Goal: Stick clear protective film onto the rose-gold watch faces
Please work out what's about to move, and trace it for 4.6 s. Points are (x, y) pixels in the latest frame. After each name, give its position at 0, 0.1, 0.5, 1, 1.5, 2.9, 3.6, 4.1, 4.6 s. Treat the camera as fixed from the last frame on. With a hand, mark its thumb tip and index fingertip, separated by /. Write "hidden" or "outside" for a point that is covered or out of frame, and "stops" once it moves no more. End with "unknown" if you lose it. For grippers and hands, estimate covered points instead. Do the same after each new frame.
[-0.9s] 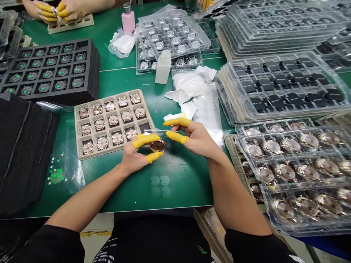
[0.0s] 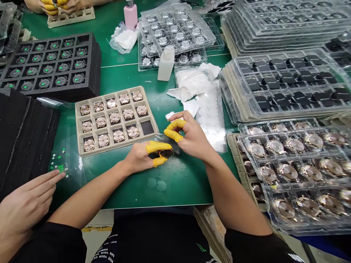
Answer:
rose-gold watch case: (166, 152) (166, 152) (164, 146) (159, 140) stops
small yellow scraper card: (176, 117) (176, 117) (176, 117) (176, 117) (176, 117) hidden (180, 130) (161, 137) (164, 138)
small white wiping cloth: (171, 116) (171, 116) (171, 116) (171, 116) (171, 116) (177, 114) (176, 98) stops
left hand: (166, 158)/(171, 150) (166, 158)/(170, 148) (166, 157)/(166, 139) (165, 150)/(161, 134) stops
right hand: (169, 132)/(169, 134) (171, 127)/(170, 130) (169, 125)/(170, 126) (162, 139)/(162, 139) (159, 138)/(161, 139) (174, 111)/(175, 110) (174, 130)/(181, 127) (162, 142)/(168, 135) (165, 141)/(173, 144)

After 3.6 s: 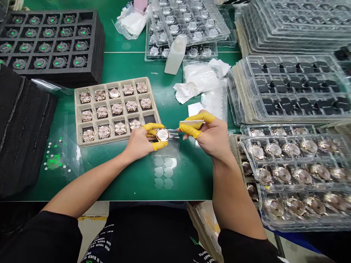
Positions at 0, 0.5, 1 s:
small yellow scraper card: (191, 125) (169, 132) (171, 135)
right hand: (181, 126)/(187, 123) (166, 137)/(172, 130) (168, 137)/(176, 139)

